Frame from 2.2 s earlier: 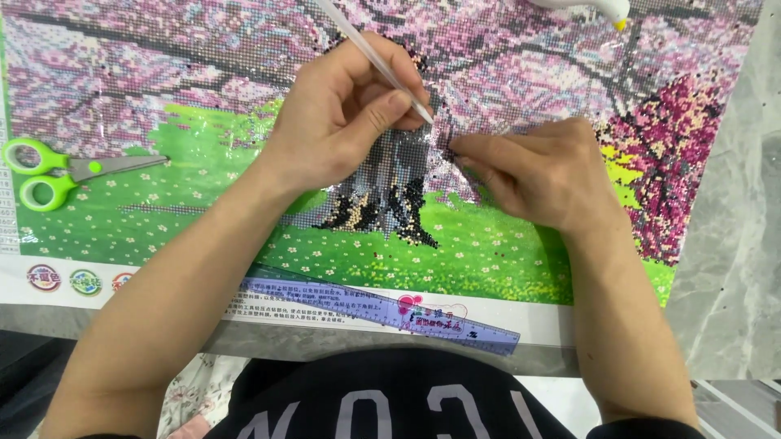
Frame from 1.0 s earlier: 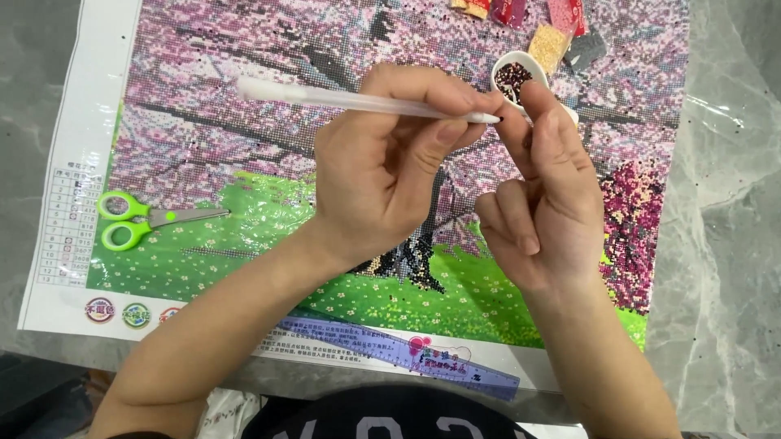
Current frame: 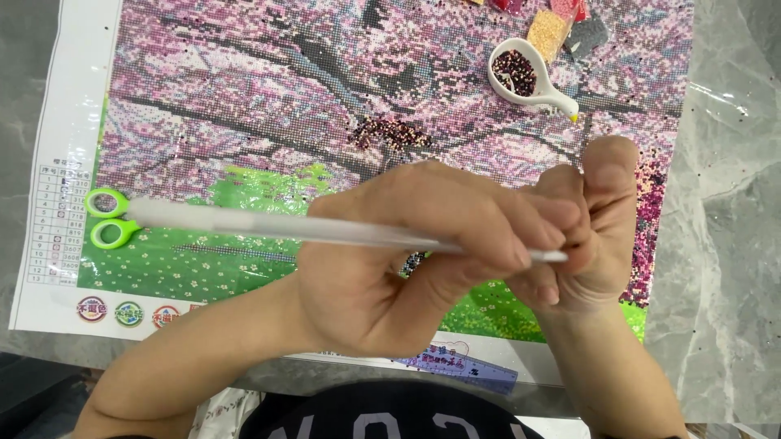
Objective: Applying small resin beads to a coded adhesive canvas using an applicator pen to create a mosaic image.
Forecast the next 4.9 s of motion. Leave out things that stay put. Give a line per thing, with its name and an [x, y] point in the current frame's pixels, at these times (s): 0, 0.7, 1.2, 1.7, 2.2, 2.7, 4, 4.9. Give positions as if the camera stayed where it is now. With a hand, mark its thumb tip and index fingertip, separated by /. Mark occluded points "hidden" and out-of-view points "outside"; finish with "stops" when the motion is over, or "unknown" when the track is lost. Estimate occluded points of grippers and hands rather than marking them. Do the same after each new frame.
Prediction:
translucent white applicator pen: [345, 233] [383, 219] [394, 178] [370, 160] [311, 330] [352, 372] [364, 365] [323, 306]
left hand: [485, 255]/[511, 242] [506, 273]/[538, 271] [510, 264]/[539, 259] [490, 256]/[512, 235] [372, 329]/[377, 321] [384, 341]/[390, 336] [389, 335]/[396, 329] [368, 324]/[367, 314]
right hand: [578, 251]/[599, 187] [572, 307]/[609, 233] [580, 281]/[591, 252] [583, 298]/[637, 243] [487, 362]/[465, 354] [414, 332]/[406, 324] [416, 332]/[405, 323] [426, 327]/[396, 324]

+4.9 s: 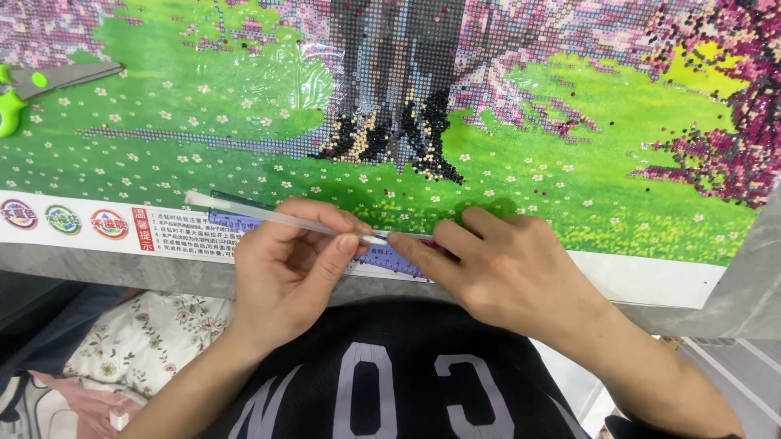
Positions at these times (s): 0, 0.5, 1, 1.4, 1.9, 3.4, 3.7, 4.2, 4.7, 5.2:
translucent white applicator pen: [288, 219] [226, 270] [253, 275] [244, 321] [296, 410] [343, 309] [363, 285] [366, 278] [383, 268] [403, 265]
tiny dark resin bead: hidden hidden [470, 258] hidden hidden hidden hidden [481, 419] [471, 416] [459, 417]
left hand: [354, 241]/[354, 228] [352, 258]/[348, 244] [379, 275]/[366, 262] [379, 327]/[373, 323] outside outside/[452, 413] [447, 412]/[449, 385] [439, 401]/[442, 376] [446, 392]/[447, 364] [448, 389]/[448, 366]
right hand: [437, 240]/[397, 237] [520, 303]/[460, 234] [527, 296]/[477, 248] [520, 344]/[518, 326] outside/[528, 405] [490, 432]/[493, 384] [486, 426]/[486, 385] [478, 435]/[479, 391] [469, 431]/[470, 383] [465, 419]/[458, 370]

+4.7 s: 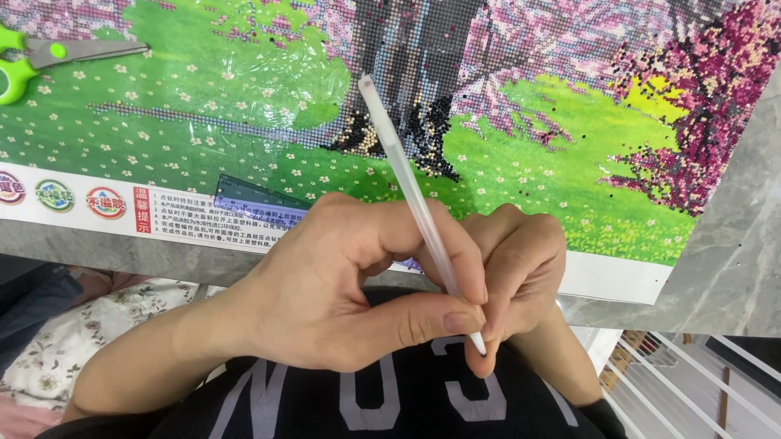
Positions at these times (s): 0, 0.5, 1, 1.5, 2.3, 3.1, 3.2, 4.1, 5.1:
translucent white applicator pen: [423, 216] [438, 215] [426, 229] [245, 123] [189, 110] [249, 63] [261, 64] outside [447, 28]
left hand: [477, 314]/[476, 293] [479, 311]/[474, 300] [464, 319]/[462, 317] [353, 185]/[353, 182] [300, 114]/[303, 107] [332, 78]/[336, 90] [341, 78]/[343, 89] [473, 46]/[461, 46] [473, 63]/[460, 60]
right hand: [483, 366]/[482, 329] [481, 354]/[471, 320] [486, 360]/[476, 311] [648, 295]/[604, 224] [485, 140]/[481, 115] [475, 127]/[471, 97] [473, 126]/[470, 97] [551, 101]/[550, 78] [546, 90]/[547, 81]

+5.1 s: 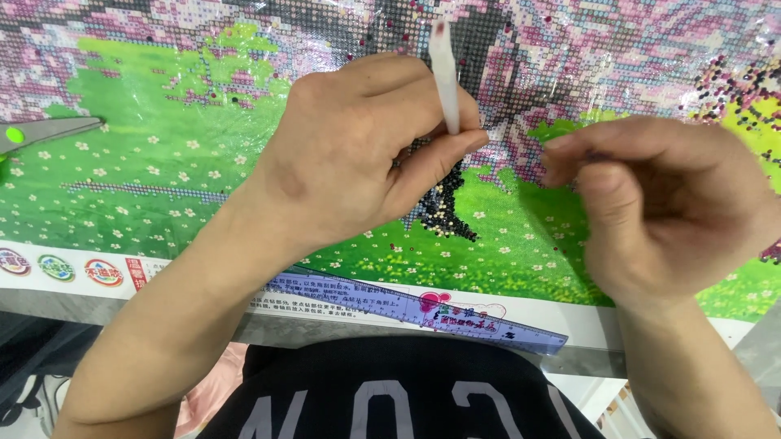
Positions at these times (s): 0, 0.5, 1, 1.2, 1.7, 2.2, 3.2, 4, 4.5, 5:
translucent white applicator pen: [448, 88] [374, 69] [348, 76] [345, 87] [383, 129] [382, 143] [368, 116] [361, 93] stops
left hand: [485, 133]/[467, 130] [443, 89]/[429, 110] [415, 95]/[405, 113] [428, 130]/[414, 145] [439, 167]/[434, 163] [447, 173]/[438, 163] [441, 165]/[432, 166] [431, 119]/[421, 136] [424, 119]/[415, 136] [427, 118]/[414, 136]
right hand: [592, 164]/[597, 140] [468, 217]/[490, 205] [468, 212]/[488, 199] [468, 229]/[490, 212] [465, 239]/[481, 211] [464, 232]/[477, 207] [456, 242]/[481, 221] [443, 216]/[470, 228] [444, 227]/[468, 243] [419, 271]/[447, 267]

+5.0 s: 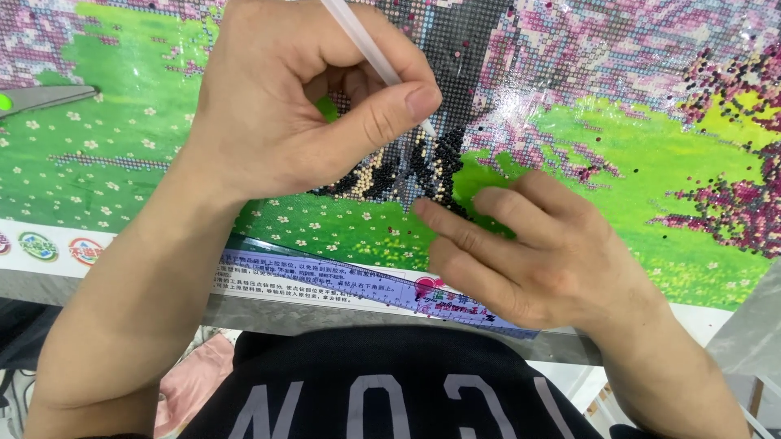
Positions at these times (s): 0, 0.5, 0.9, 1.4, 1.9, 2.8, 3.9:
left hand: [442, 86]/[427, 105] [444, 93]/[429, 110] [452, 115]/[432, 125] [449, 114]/[431, 127] [450, 115]/[429, 128] [447, 120]/[429, 131] [444, 123]/[426, 131]
right hand: [424, 246]/[451, 243] [431, 246]/[459, 245] [425, 255]/[454, 245] [441, 206]/[468, 214] [455, 217]/[472, 209] [445, 215]/[467, 210] [449, 217]/[472, 226]

